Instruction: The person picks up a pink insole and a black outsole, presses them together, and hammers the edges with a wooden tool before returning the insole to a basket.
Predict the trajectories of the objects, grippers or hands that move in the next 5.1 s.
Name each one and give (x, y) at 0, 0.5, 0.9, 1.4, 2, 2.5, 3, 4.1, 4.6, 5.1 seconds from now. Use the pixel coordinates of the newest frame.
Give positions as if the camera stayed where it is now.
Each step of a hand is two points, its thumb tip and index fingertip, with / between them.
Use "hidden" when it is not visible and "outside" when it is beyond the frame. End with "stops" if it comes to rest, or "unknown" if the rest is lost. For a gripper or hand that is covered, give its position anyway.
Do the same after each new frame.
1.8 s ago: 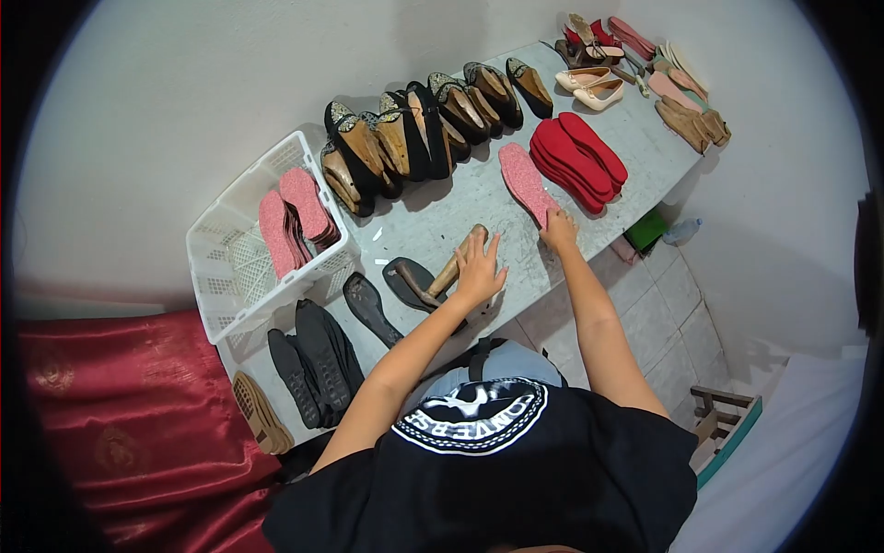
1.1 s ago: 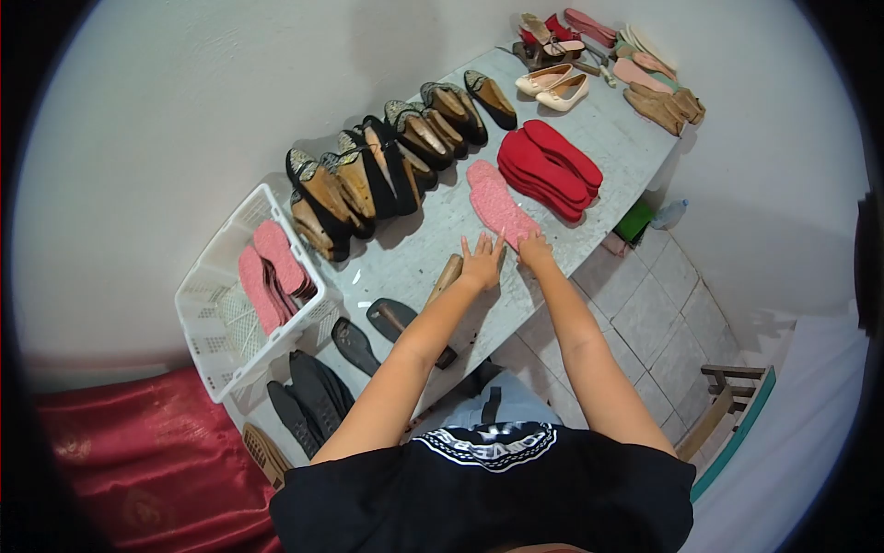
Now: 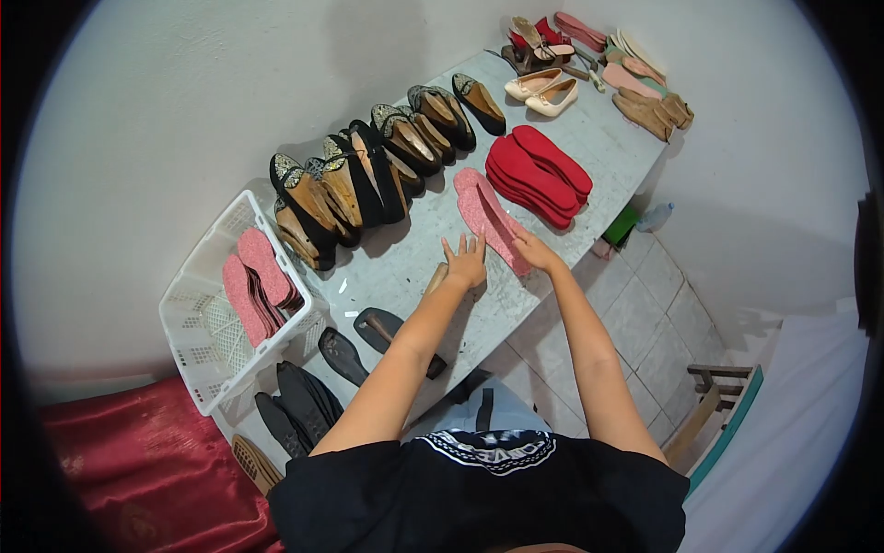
pink patterned insole: (500, 223) (427, 274) (363, 341) (365, 357) (335, 383) (330, 384) (327, 390) (328, 411) (317, 404) (313, 404)
black square-toed outsole: (343, 355) (343, 355) (345, 361) (348, 365) (346, 388) hidden hidden hidden hidden hidden
left hand: (481, 267)/(481, 233) (404, 311)/(391, 295) (368, 364)/(322, 374) (363, 374)/(320, 377) (326, 389)/(323, 372) (308, 402)/(320, 364) (305, 410)/(318, 368) (257, 424)/(260, 403) (259, 404)/(251, 398) (239, 403)/(233, 374)
right hand: (511, 240)/(507, 221) (439, 330)/(445, 287) (393, 383)/(384, 343) (401, 395)/(385, 358) (399, 414)/(367, 387) (396, 413)/(364, 390) (385, 410)/(359, 386) (378, 393)/(375, 389) (363, 383)/(370, 382) (360, 379)/(336, 397)

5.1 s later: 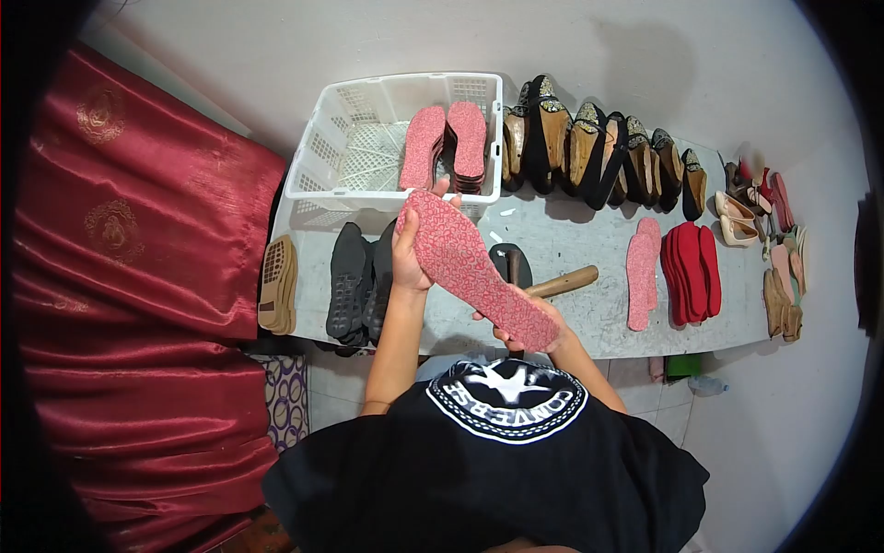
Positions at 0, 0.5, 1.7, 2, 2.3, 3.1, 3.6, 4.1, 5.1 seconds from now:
pink patterned insole: (474, 272) (466, 264) (479, 329) (485, 336) (479, 324) (480, 324) (486, 334) (488, 336) (496, 353)
black square-toed outsole: hidden (461, 227) (453, 266) (459, 265) (443, 253) (448, 247) (459, 252) (466, 251) (483, 272)
wooden-handled hammer: hidden hidden (553, 285) (557, 283) (564, 279) (543, 327) (538, 322) (532, 311) (530, 268)
left hand: (408, 210)/(424, 184) (401, 209)/(407, 189) (412, 229)/(444, 207) (400, 229)/(456, 206) (375, 225)/(435, 193) (379, 221)/(439, 190) (400, 224)/(463, 198) (411, 225)/(471, 202) (428, 234)/(490, 218)
right hand: (529, 289)/(487, 285) (518, 301)/(491, 282) (543, 297)/(534, 283) (538, 292)/(540, 280) (543, 267)/(550, 269) (517, 318)/(534, 325) (508, 309)/(526, 318) (506, 297)/(524, 307) (512, 263)/(527, 269)

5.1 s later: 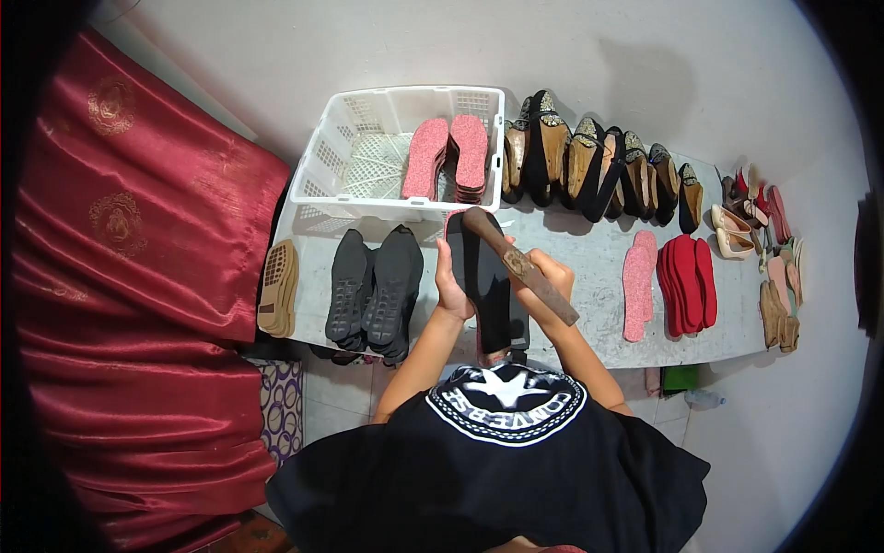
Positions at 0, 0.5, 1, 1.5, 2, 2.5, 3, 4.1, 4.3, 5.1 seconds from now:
pink patterned insole: (493, 355) (487, 345) (484, 330) (481, 314) (476, 297) (484, 301) (490, 309) (497, 331) (496, 329) (461, 267)
black square-toed outsole: (482, 276) (469, 265) (454, 250) (435, 234) (425, 222) (436, 221) (457, 227) (478, 248) stops
wooden-handled hammer: (528, 274) (544, 282) (556, 303) (546, 319) (539, 327) (533, 314) (534, 305) (539, 275) (528, 277) (548, 282)
left hand: (430, 238)/(490, 225) (416, 230)/(477, 213) (391, 217)/(451, 193) (364, 204)/(420, 173) (352, 199)/(405, 161) (367, 197)/(426, 164) (396, 199)/(457, 173) (418, 208)/(488, 191) (431, 207)/(501, 198) (438, 213)/(482, 191)
right hand: (510, 267)/(525, 274) (528, 274)/(537, 284) (529, 296)/(541, 300) (526, 310)/(540, 316) (523, 312)/(539, 322) (520, 301)/(536, 312) (515, 294)/(533, 303) (519, 273)/(532, 279) (510, 270)/(525, 272) (523, 275)/(532, 286)

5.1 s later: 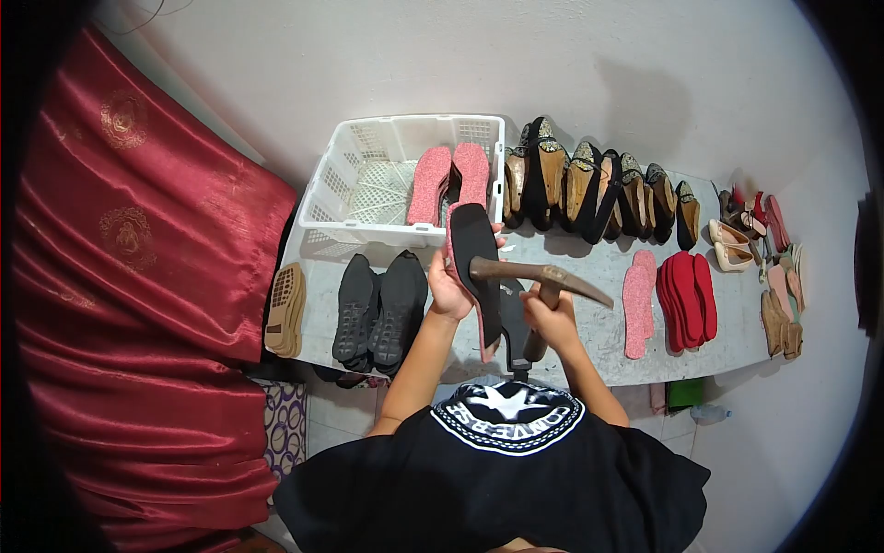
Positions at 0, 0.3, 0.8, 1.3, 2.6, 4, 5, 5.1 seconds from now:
pink patterned insole: (464, 288) (483, 291) (485, 278) (483, 278) (482, 274) (463, 250) stops
wooden-handled hammer: (547, 301) (557, 297) (564, 298) (579, 301) (524, 306) (554, 321) (528, 309) (532, 312)
left hand: (442, 237)/(483, 217) (470, 258)/(487, 226) (455, 241)/(467, 215) (444, 237)/(472, 215) (416, 236)/(485, 220) (390, 209)/(453, 185) (391, 216)/(455, 190) (395, 216)/(460, 194)
right hand: (522, 295)/(531, 305) (537, 289)/(553, 296) (545, 289)/(555, 302) (555, 297)/(558, 300) (502, 308)/(521, 305) (529, 312)/(543, 316) (515, 303)/(527, 308) (514, 302)/(526, 307)

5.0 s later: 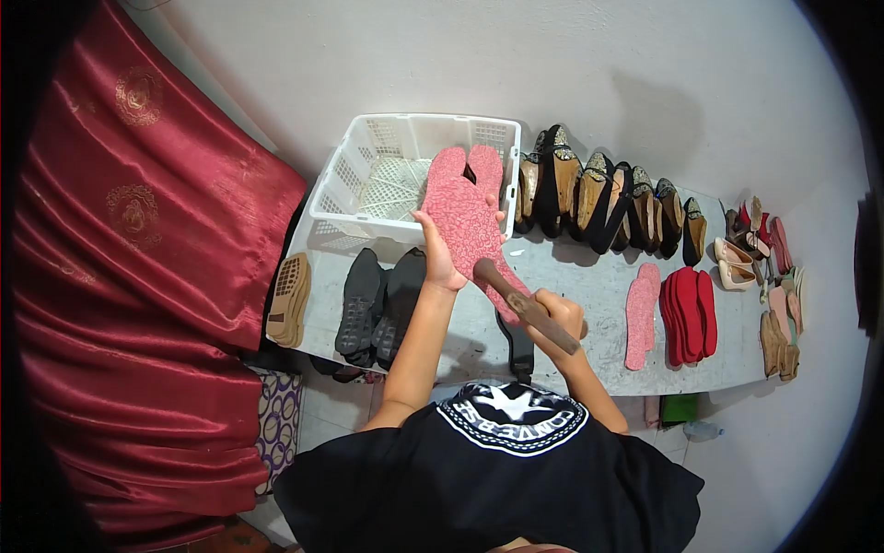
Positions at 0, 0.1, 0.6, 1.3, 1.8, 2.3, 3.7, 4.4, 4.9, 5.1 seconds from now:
pink patterned insole: (472, 247) (475, 248) (489, 282) (462, 288) (472, 283) (462, 241) (443, 188) stops
wooden-handled hammer: (537, 312) (542, 316) (537, 286) (554, 316) stops
left hand: (409, 211)/(474, 191) (413, 212)/(478, 194) (436, 228)/(493, 223) (406, 247)/(451, 233) (409, 238)/(461, 222) (454, 235)/(444, 214) (441, 182)/(439, 160) (441, 180)/(440, 162) (439, 181)/(436, 167) (439, 183)/(431, 166)
right hand: (525, 306)/(537, 312) (525, 305)/(536, 311) (524, 287)/(531, 284) (539, 333)/(535, 314) (506, 301)/(492, 294) (482, 273)/(475, 266) (489, 252)/(482, 253) (466, 223)/(480, 202) (467, 223)/(479, 204) unknown

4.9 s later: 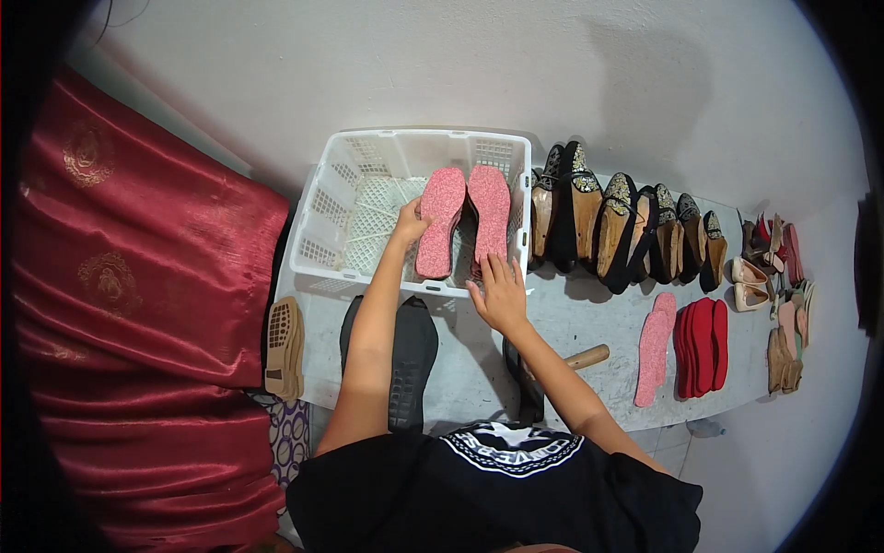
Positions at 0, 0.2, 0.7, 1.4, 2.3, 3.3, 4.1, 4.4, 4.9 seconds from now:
wooden-handled hammer: (568, 364) (568, 364) (568, 364) (568, 364) (568, 364) (568, 364) (565, 366) (574, 373) (556, 395)
pink patterned insole: (651, 358) (651, 358) (651, 358) (651, 358) (651, 358) (655, 355) (610, 363) (579, 353) (476, 354)
left hand: (435, 218)/(430, 199) (435, 216)/(424, 195) (464, 214)/(427, 174) (460, 213)/(436, 175) (476, 208)/(446, 173) (577, 394)/(596, 364) (566, 371)/(575, 345) (560, 377)/(564, 358) (424, 380)/(408, 363)

